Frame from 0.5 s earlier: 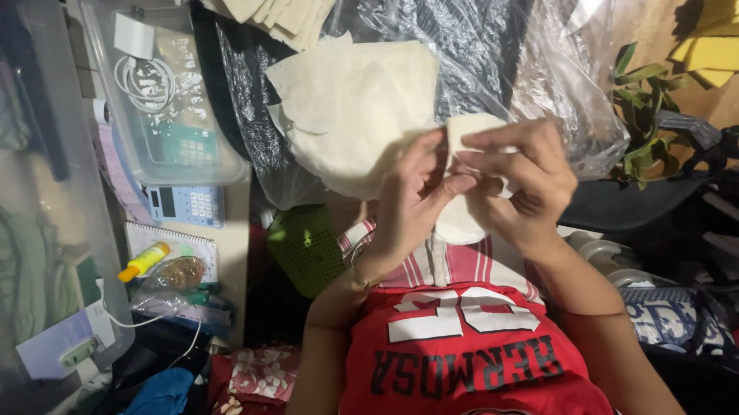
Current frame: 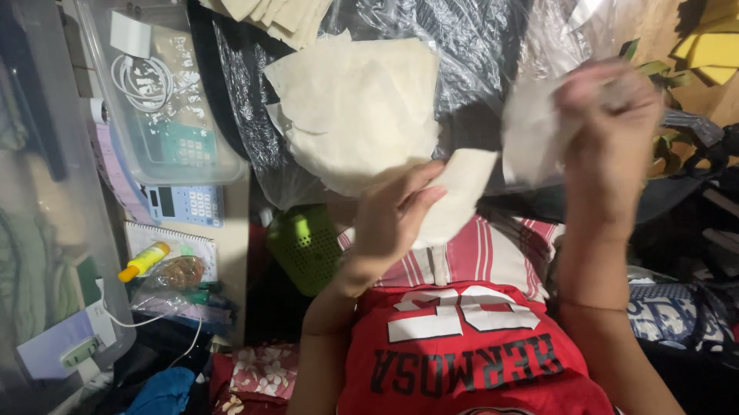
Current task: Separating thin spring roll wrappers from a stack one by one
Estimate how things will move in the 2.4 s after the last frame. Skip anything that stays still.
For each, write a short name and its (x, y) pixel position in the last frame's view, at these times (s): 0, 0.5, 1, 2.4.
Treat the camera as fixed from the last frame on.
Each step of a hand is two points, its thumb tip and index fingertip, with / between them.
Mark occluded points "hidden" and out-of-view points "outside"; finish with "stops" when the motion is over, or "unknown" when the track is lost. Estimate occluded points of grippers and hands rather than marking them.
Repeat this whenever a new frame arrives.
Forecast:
folded stack of spring roll wrappers: (454, 196) (408, 302) hidden (408, 221)
thin spring roll wrapper: (538, 133) (366, 161) (366, 138) (363, 118)
left hand: (436, 188)/(439, 170) (346, 304)/(390, 306) (320, 178)/(317, 182) (370, 237)/(402, 236)
right hand: (565, 94)/(572, 102) (394, 135)/(388, 126) (401, 118)/(408, 81) (517, 103)/(510, 69)

